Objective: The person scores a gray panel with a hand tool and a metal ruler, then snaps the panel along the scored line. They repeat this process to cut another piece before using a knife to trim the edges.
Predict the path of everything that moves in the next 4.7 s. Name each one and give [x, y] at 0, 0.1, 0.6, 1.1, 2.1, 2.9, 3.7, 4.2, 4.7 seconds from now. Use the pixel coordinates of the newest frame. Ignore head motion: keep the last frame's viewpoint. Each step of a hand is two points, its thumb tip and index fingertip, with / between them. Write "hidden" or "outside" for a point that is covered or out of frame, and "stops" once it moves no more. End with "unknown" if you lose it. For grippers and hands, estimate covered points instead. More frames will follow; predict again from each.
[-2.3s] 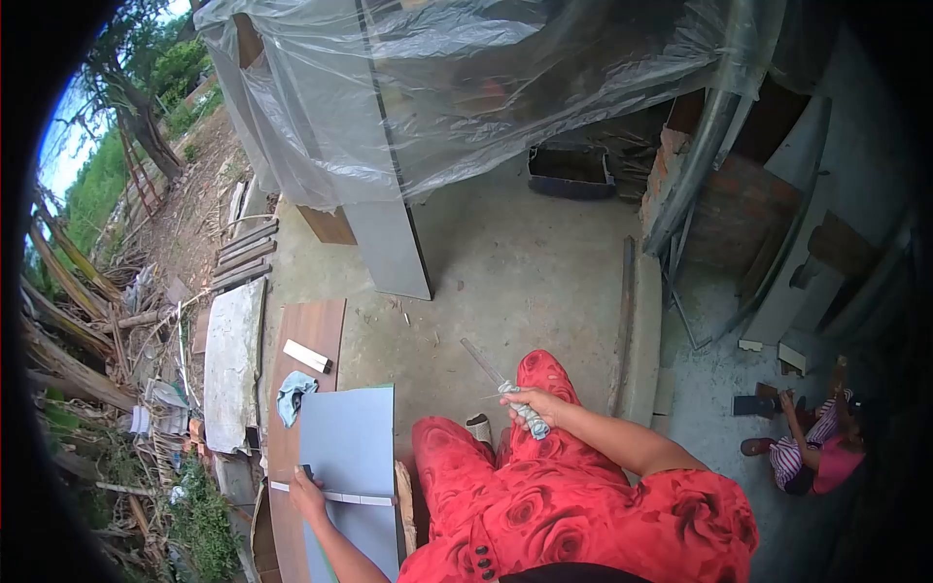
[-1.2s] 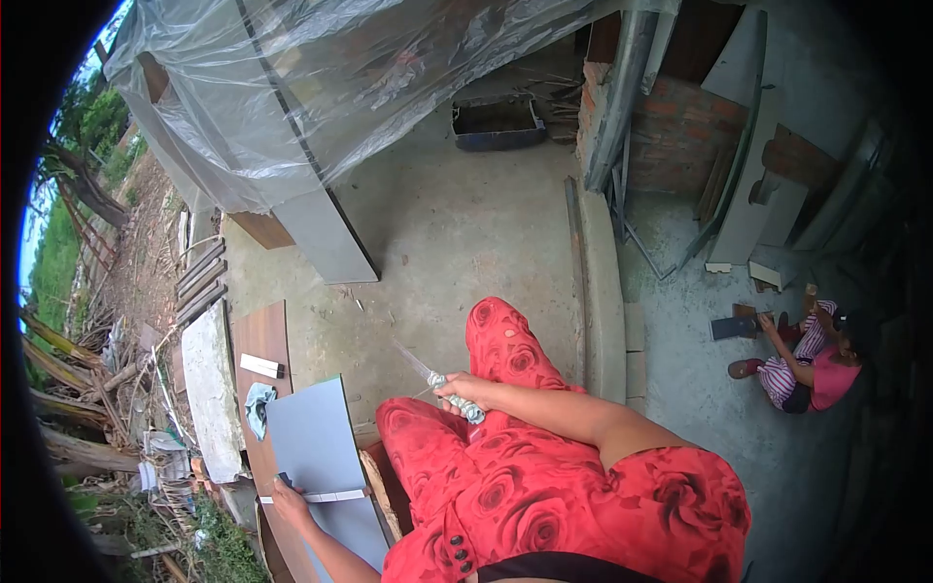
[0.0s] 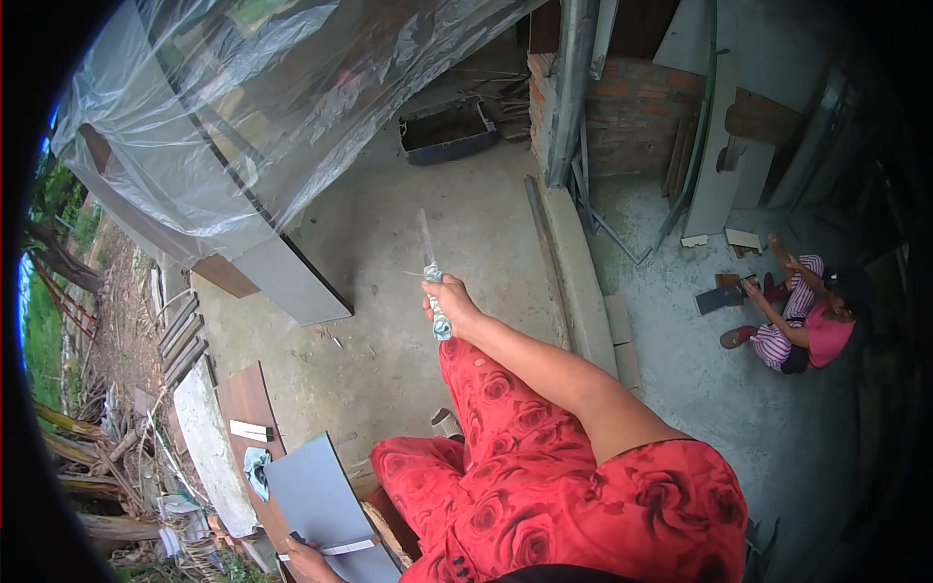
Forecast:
long blade tool with cloth-wrapped handle: [433, 274] [384, 333] [415, 412] [415, 422] [396, 412] [297, 541] [296, 538] [320, 524] [303, 535]
left hand: [296, 536]/[296, 535] [290, 536]/[298, 539] [286, 538]/[299, 542] [286, 538]/[299, 541] [287, 539]/[296, 540] [288, 547]/[300, 547] stops
right hand: [423, 282]/[427, 288] [394, 346]/[397, 349] [410, 424]/[418, 425] [411, 434]/[420, 435] [401, 424]/[409, 423] [319, 539]/[320, 524] [321, 532]/[316, 521] [348, 518]/[342, 508] [328, 529]/[322, 518]

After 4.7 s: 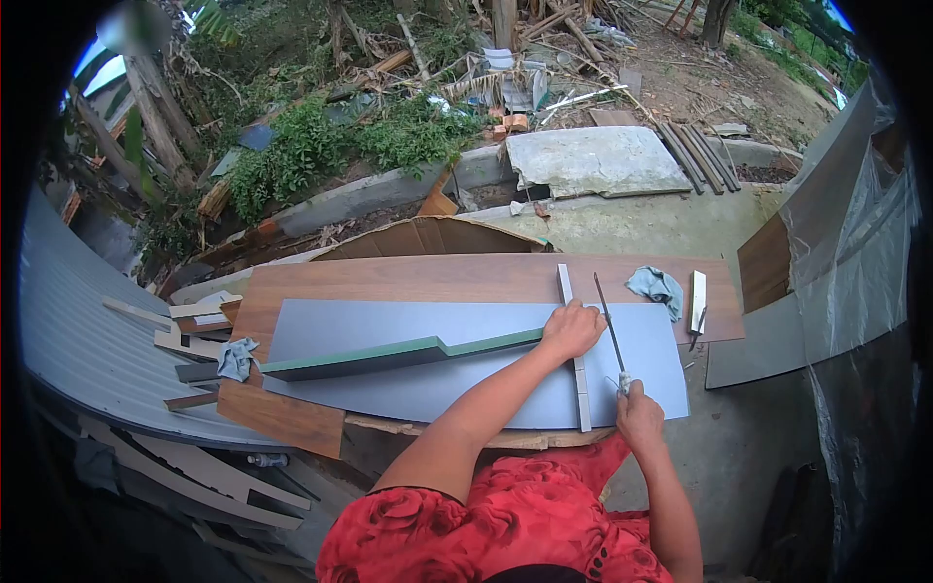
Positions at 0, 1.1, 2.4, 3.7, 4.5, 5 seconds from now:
long blade tool with cloth-wrapped handle: [617, 354] [695, 495] [664, 508] [627, 362] [620, 341] [627, 392]
right hand: [622, 398]/[634, 396] [680, 503]/[673, 500] [667, 511]/[649, 508] [627, 397]/[635, 404] [625, 381]/[636, 382] [629, 433]/[640, 432]

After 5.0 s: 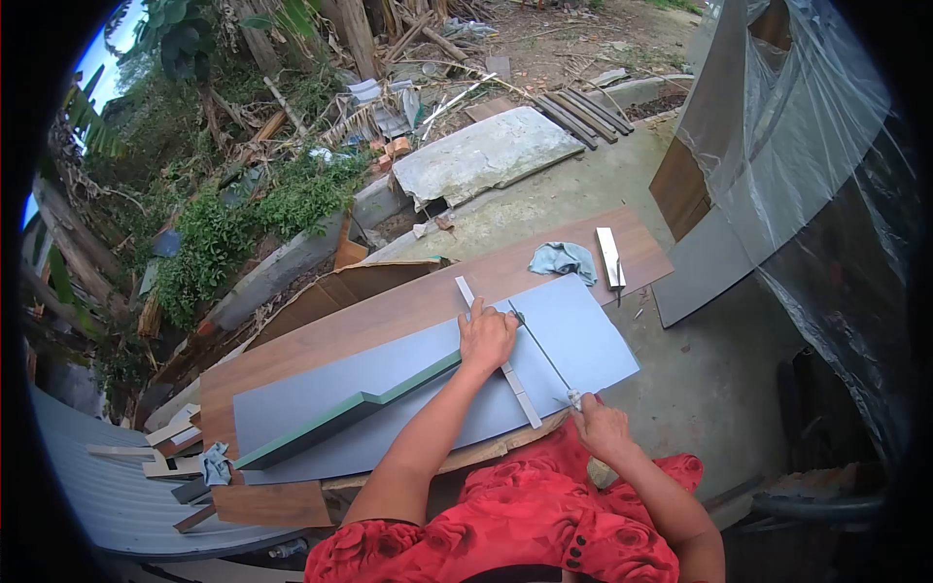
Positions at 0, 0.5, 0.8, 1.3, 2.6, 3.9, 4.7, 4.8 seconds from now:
long blade tool with cloth-wrapped handle: [558, 375] [564, 383] [585, 383] [666, 444] [652, 460] [652, 461] [566, 355] [549, 347]
left hand: [511, 317]/[501, 325] [512, 316]/[501, 320] [512, 318]/[500, 321] [520, 316]/[500, 312] [505, 298]/[497, 292] [518, 308]/[501, 315] [511, 316]/[499, 319] [513, 315]/[502, 321]
right hand: [575, 412]/[588, 407] [578, 417]/[590, 415] [595, 430]/[604, 428] [649, 461]/[646, 464] [649, 462]/[633, 467] [650, 462]/[632, 467] [577, 393]/[586, 394] [558, 384]/[570, 385]

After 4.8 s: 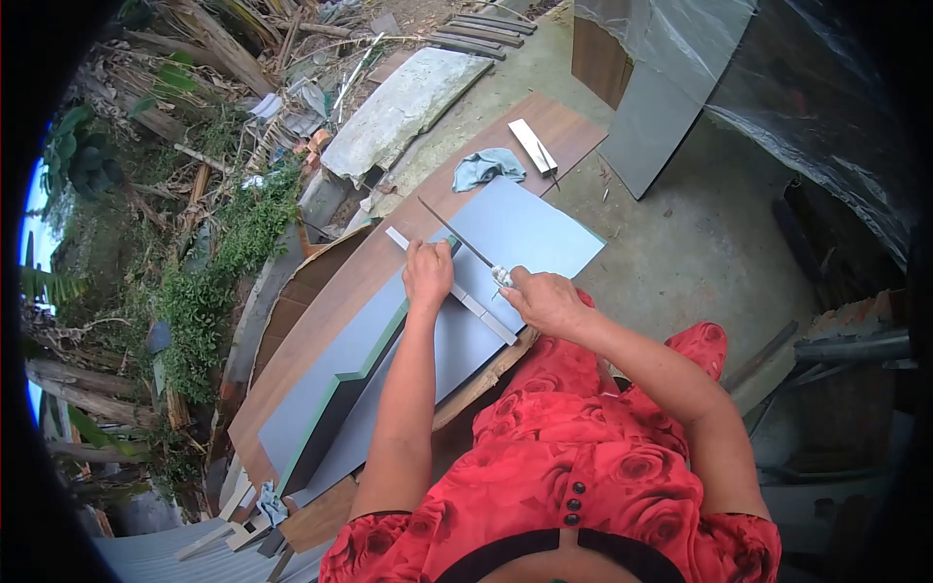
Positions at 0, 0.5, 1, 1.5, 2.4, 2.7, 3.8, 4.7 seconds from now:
long blade tool with cloth-wrapped handle: [481, 257] [486, 266] [452, 243] [466, 253] [448, 244] [493, 271] [456, 246] [515, 282]
right hand: [505, 291]/[522, 287] [518, 298]/[533, 291] [483, 272]/[496, 266] [500, 284]/[514, 276] [484, 277]/[497, 269] [527, 307]/[541, 299] [490, 279]/[504, 270] [545, 317]/[558, 309]

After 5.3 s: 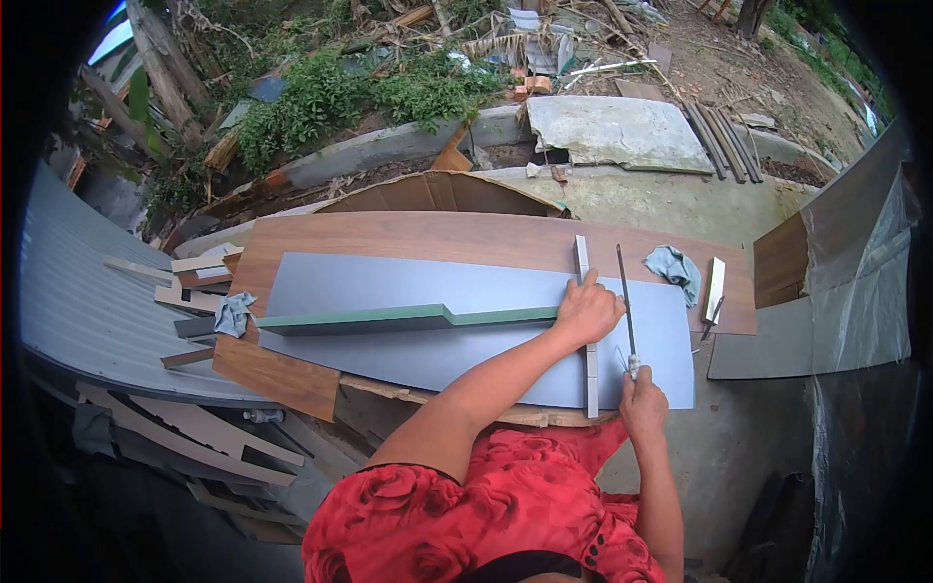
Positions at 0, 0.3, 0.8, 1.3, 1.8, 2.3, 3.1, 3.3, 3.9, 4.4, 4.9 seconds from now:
long blade tool with cloth-wrapped handle: [630, 328] [633, 346] [634, 372] [628, 310] [630, 312] [638, 391] [631, 306] [631, 305] [636, 314] [639, 384] [636, 351]
right hand: [627, 380]/[639, 382] [632, 398]/[643, 400] [629, 419]/[640, 420] [628, 357]/[640, 360] [631, 353]/[642, 354] [636, 429]/[645, 429] [631, 346]/[639, 345] [631, 346]/[638, 345] [633, 350]/[642, 350] [638, 420]/[648, 419] [632, 394]/[643, 393]

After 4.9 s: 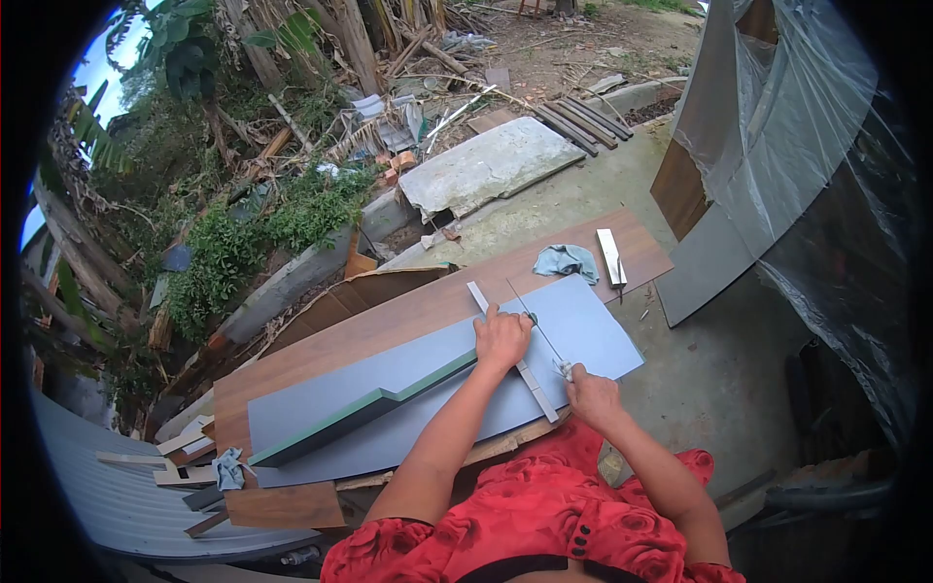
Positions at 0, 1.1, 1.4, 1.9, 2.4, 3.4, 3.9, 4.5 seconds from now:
long blade tool with cloth-wrapped handle: [551, 347] [551, 344] [536, 327] [654, 415] [676, 457] [676, 454] [674, 453] [688, 427]
notched dark panel with green edge: [380, 399] [388, 397] [388, 395] [438, 382] [436, 384] [432, 389] [433, 388] [395, 407]
right hand: [568, 383]/[579, 377] [568, 379]/[580, 373] [556, 367]/[569, 362] [643, 450]/[643, 449] [672, 463]/[661, 464] [677, 462]/[660, 464] [677, 461]/[660, 463] [685, 435]/[670, 440]

